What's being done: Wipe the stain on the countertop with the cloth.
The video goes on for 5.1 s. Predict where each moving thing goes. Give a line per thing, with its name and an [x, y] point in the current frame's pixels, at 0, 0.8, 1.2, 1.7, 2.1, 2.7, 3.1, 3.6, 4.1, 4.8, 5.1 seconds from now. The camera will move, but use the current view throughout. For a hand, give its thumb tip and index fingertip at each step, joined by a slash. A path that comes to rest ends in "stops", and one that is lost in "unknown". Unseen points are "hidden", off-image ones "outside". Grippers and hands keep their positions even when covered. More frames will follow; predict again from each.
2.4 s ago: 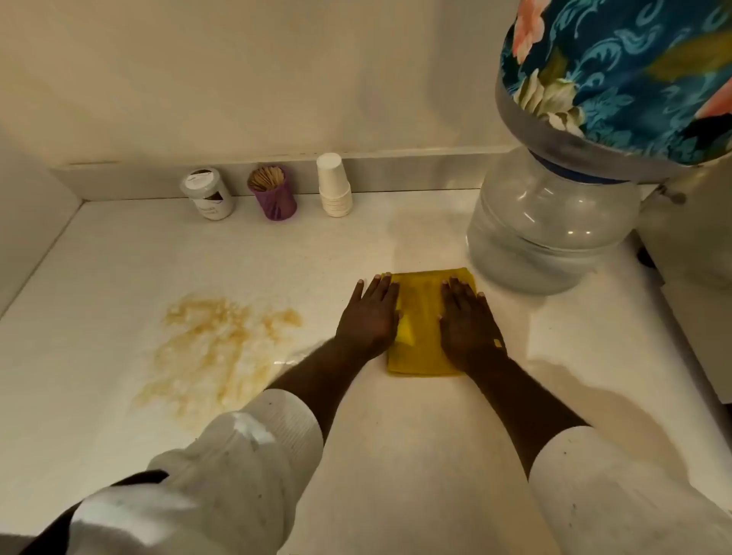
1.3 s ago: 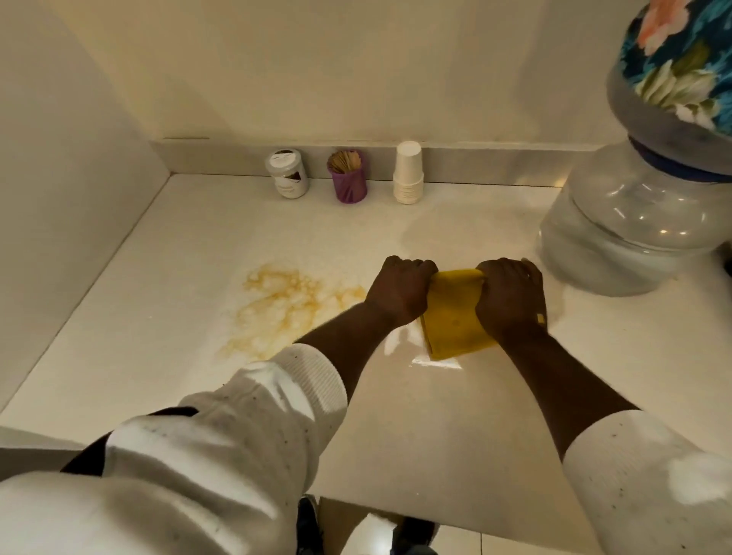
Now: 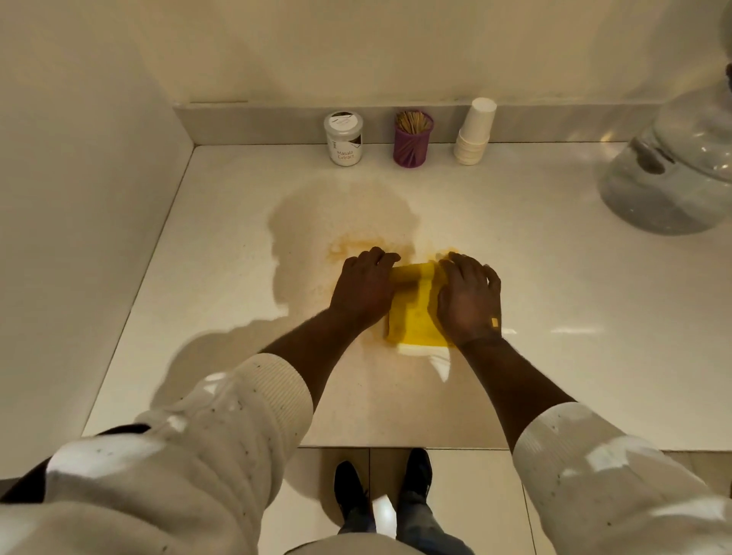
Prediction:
yellow cloth: [426, 304] [429, 280] [400, 250] [345, 268] [348, 315] [445, 340] [390, 346] [410, 328] [426, 259] [328, 253] [301, 305]
left hand: [390, 286]/[394, 259] [307, 262]/[289, 233] [301, 259]/[284, 231] [304, 263]/[284, 232] [302, 285]/[281, 253] [305, 323]/[281, 285] [301, 316]/[276, 279] [309, 290]/[285, 255] [295, 253]/[271, 228] [284, 246]/[260, 223] [279, 253]/[258, 230]
right hand: [446, 291]/[447, 268] [395, 272]/[417, 244] [367, 244]/[386, 217] [306, 268]/[321, 237] [311, 320]/[326, 281] [409, 332]/[433, 299] [343, 344]/[367, 305] [373, 322]/[394, 287] [392, 251]/[414, 224] [290, 251]/[314, 223] [260, 307]/[283, 272]

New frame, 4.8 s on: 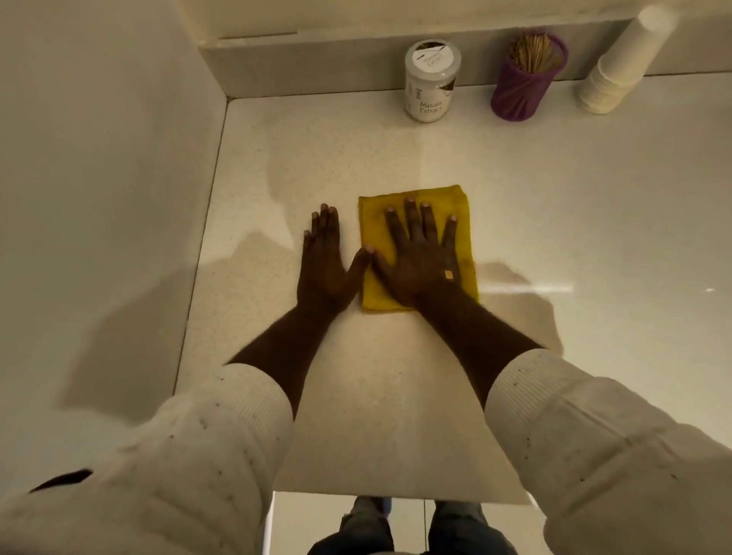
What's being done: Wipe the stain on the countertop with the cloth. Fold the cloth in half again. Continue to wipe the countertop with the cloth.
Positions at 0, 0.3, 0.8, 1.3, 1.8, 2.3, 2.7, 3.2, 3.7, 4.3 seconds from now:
yellow cloth: [417, 248] [390, 319] [468, 393] [473, 386] [464, 392] [497, 308] [512, 257] [490, 356] [479, 343] [466, 252]
left hand: [368, 246]/[330, 211] [362, 255]/[327, 220] [418, 342]/[412, 303] [431, 329]/[424, 305] [427, 332]/[435, 313] [445, 253]/[460, 234] [462, 270]/[468, 257] [470, 367]/[452, 335] [394, 301]/[373, 255] [357, 236]/[342, 202]
right hand: [372, 247]/[396, 207] [342, 323]/[364, 275] [418, 380]/[447, 330] [515, 343]/[515, 303] [508, 347]/[493, 320] [556, 272]/[543, 241] [556, 281]/[549, 263] [504, 350]/[500, 328] [444, 328]/[469, 275] [432, 233]/[456, 193]

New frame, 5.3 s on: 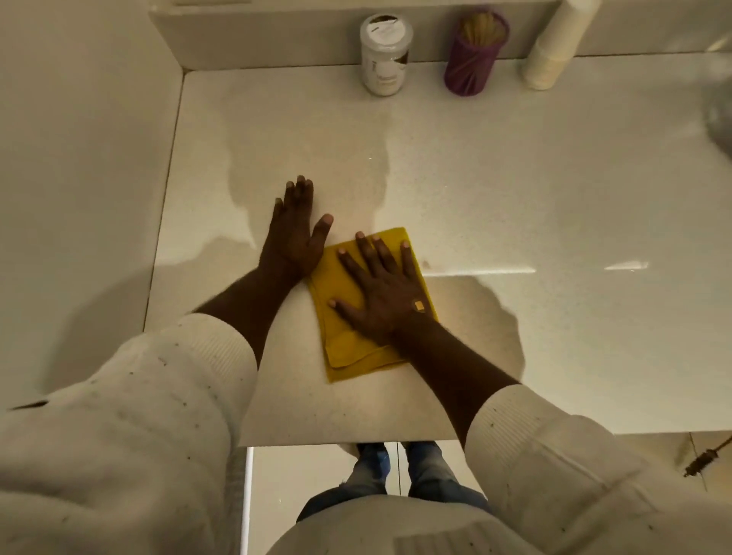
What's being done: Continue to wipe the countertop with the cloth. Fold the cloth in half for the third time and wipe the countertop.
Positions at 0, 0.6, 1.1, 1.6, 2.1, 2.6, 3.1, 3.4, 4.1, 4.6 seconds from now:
yellow cloth: [371, 303] [457, 338] [490, 295] [524, 266] [528, 269] [559, 282] [671, 271] [725, 242] [662, 218] [644, 218]
left hand: [327, 218]/[307, 183] [363, 255]/[345, 214] [442, 253]/[432, 208] [489, 219]/[478, 204] [489, 218]/[485, 213] [526, 235]/[518, 224] [641, 225]/[635, 213] [692, 186]/[691, 175] [637, 162]/[625, 155] [642, 197]/[629, 165]
right hand: [339, 297]/[351, 246] [412, 324]/[438, 273] [455, 281]/[475, 234] [543, 225]/[538, 196] [571, 222]/[560, 214] [638, 248]/[616, 231] outside outside [711, 175]/[707, 157] [645, 195]/[649, 163]

